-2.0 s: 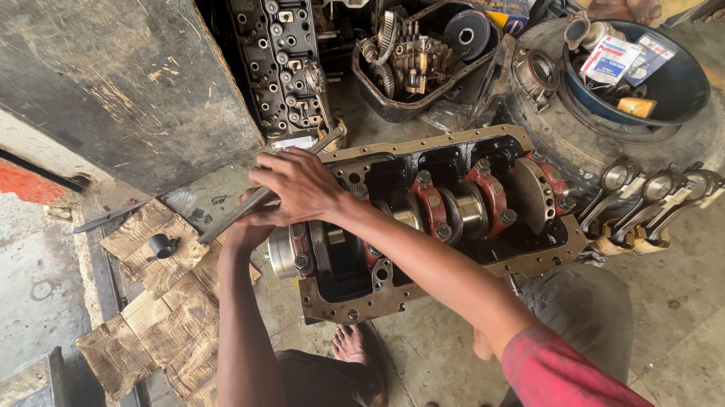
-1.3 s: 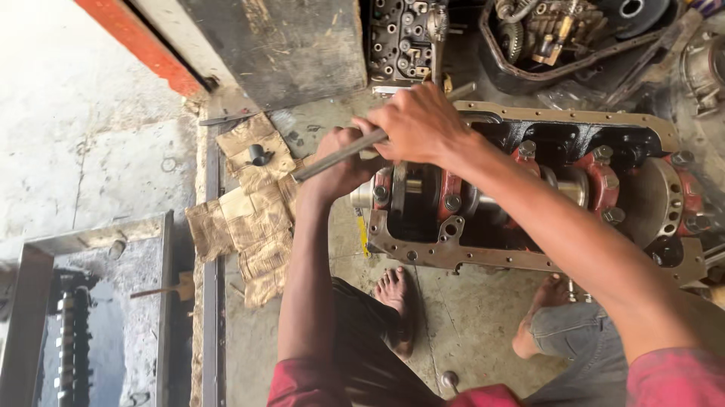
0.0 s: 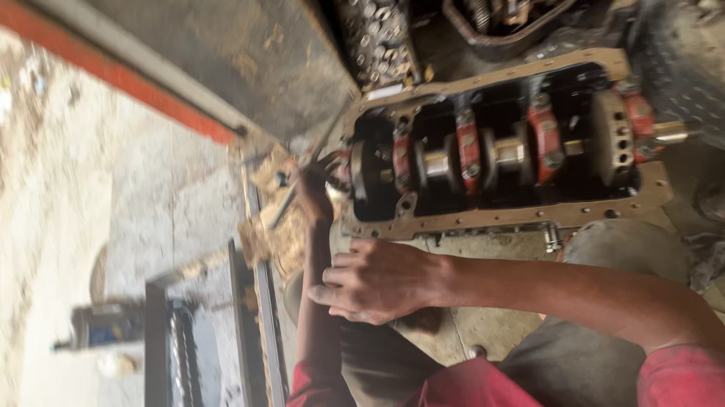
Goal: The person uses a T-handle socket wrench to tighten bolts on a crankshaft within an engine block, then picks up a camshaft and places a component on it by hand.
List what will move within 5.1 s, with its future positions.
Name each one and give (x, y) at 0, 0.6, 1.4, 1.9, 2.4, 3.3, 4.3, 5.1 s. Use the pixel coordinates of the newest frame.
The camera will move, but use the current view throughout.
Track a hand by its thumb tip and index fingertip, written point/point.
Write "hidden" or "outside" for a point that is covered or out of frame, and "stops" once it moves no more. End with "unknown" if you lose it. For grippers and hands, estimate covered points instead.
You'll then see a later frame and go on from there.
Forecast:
metal T-handle socket wrench: (307, 167) (306, 172) (346, 153) (300, 177) (283, 182) (306, 175) (290, 177) (301, 177)
left hand: (298, 162)/(318, 145) (280, 152)/(318, 169) (346, 173)/(346, 162) (315, 182)/(314, 171) (316, 184)/(315, 173) (324, 182)/(332, 179) (335, 178)/(339, 173) (335, 185)/(342, 180)
right hand: (338, 314)/(323, 291) (364, 235)/(359, 213) (391, 172)/(401, 183) (246, 181)/(283, 176) (263, 313)/(245, 266) (312, 196)/(341, 161) (235, 311)/(262, 278) (272, 285)/(292, 263)

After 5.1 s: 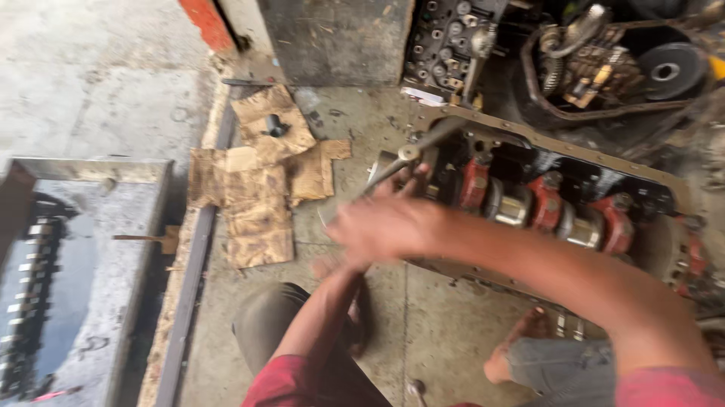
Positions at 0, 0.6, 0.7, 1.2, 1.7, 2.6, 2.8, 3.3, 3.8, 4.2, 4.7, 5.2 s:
metal T-handle socket wrench: (407, 155) (427, 161) (422, 162) (418, 143) (407, 161) (408, 159) (399, 183) (387, 157) (376, 155) (380, 154) (386, 137) (398, 178)
left hand: (423, 179)/(425, 177) (431, 175)/(428, 183) (424, 177)/(427, 181) (423, 172)/(418, 176) (421, 165)/(424, 173) (427, 161)/(370, 122) (431, 165)/(409, 124) (376, 132)/(378, 141) (352, 127)/(345, 140) (359, 137)/(345, 126) (400, 156)/(396, 146) (414, 171)/(409, 144)
right hand: (331, 259)/(358, 243) (456, 188)/(474, 189) (452, 234)/(468, 234) (279, 221)/(294, 206) (325, 142)/(327, 138) (447, 250)/(457, 211) (415, 271)/(426, 229) (460, 284)/(454, 277) (457, 266)/(452, 253) (452, 259)/(449, 249) (450, 265)/(448, 251) (453, 253)/(453, 234)

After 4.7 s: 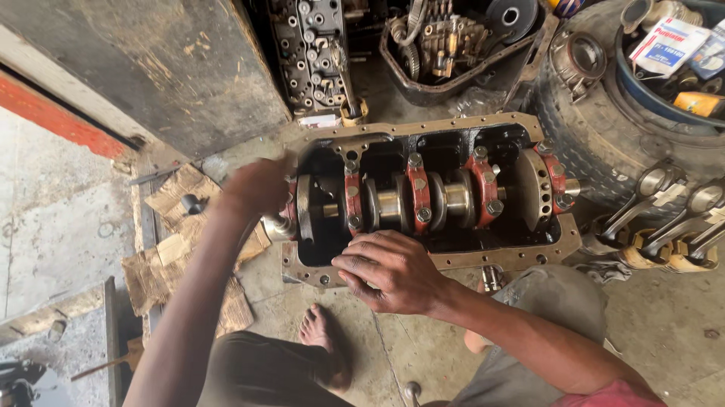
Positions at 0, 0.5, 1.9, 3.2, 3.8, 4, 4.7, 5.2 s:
metal T-handle socket wrench: (270, 181) (264, 224) (259, 210) (281, 195) (270, 214) (284, 219) stops
left hand: (289, 191)/(285, 182) (263, 217)/(268, 187) (219, 200)/(263, 198) (288, 217)/(285, 207) (282, 212)/(284, 197) (273, 210)/(291, 208) (248, 204)/(288, 203) (240, 194)/(279, 196)
right hand: (343, 275)/(337, 263) (342, 263)/(331, 248) (311, 259)/(314, 236) (230, 263)/(241, 254) (215, 359)/(213, 334) (189, 256)/(173, 249) (250, 206)/(244, 188) (269, 207)/(248, 198)

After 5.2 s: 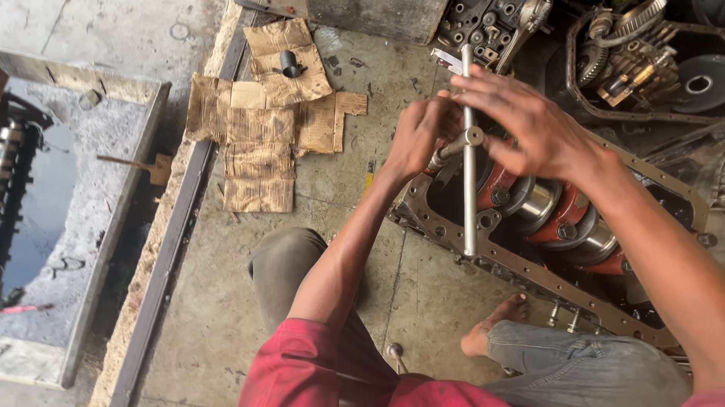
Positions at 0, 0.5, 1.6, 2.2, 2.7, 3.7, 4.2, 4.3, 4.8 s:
metal T-handle socket wrench: (469, 145) (472, 140) (529, 117) (522, 106) (511, 97) (500, 205) (443, 246) (485, 245) (496, 177)
left hand: (438, 93)/(459, 120) (468, 154)/(464, 144) (483, 142)/(484, 115) (463, 158)/(468, 137) (450, 157)/(463, 110) (472, 87)/(469, 119) (464, 110)/(463, 148) (479, 124)/(468, 157) (451, 74)/(448, 115)
right hand: (483, 128)/(459, 103) (501, 160)/(496, 110) (582, 124)/(587, 110) (562, 96)/(561, 82) (551, 90)/(549, 70) (521, 257)/(544, 224) outside outside (540, 240)/(529, 234)

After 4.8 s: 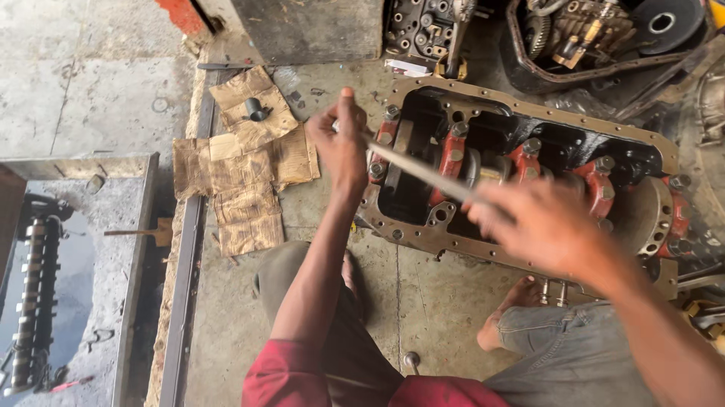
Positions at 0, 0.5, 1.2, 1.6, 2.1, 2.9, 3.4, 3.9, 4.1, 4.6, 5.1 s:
metal T-handle socket wrench: (417, 170) (441, 100) (413, 92) (412, 93) (442, 170) (423, 200) (410, 166) (454, 51) (450, 46) (441, 92) (409, 142)
left hand: (345, 90)/(362, 124) (386, 122)/(388, 128) (391, 137)/(390, 113) (370, 125)/(384, 117) (376, 114)/(392, 125) (357, 129)/(368, 129) (334, 87)/(348, 111) (389, 51)/(385, 79) (391, 49)/(392, 64) (369, 42)/(361, 58) (364, 44)/(370, 80)
right hand: (472, 219)/(465, 215) (481, 85)/(480, 70) (407, 113)/(406, 51) (434, 91)/(434, 70) (474, 222)/(536, 208) (444, 243)/(474, 241) (459, 198)/(473, 200) (473, 65)/(468, 31) (442, 92)/(466, 20) (461, 117)/(492, 105) (422, 207)/(466, 198)

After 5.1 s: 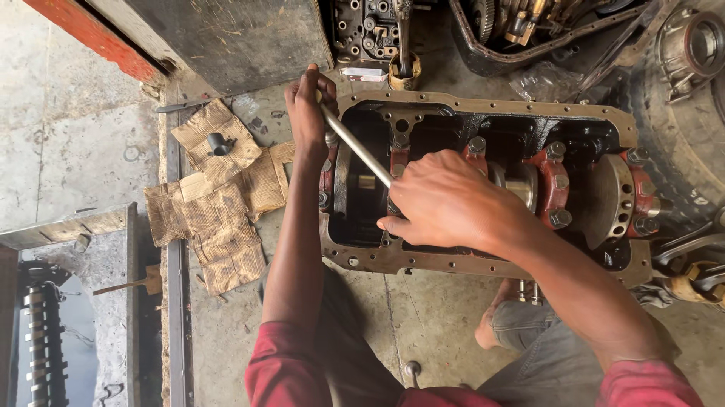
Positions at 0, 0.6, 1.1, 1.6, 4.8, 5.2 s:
metal T-handle socket wrench: (368, 158) (351, 182) (393, 84) (391, 75) (472, 77) (484, 88)
left hand: (311, 66)/(325, 99) (304, 67)/(314, 96) (318, 68)/(323, 92) (319, 71)/(323, 94) (422, 82)/(425, 100) (435, 90)/(434, 109)
right hand: (385, 227)/(430, 210) (362, 232)/(387, 211) (433, 80)/(431, 71) (425, 74)/(417, 40) (501, 84)/(515, 61) (522, 112)/(535, 66)

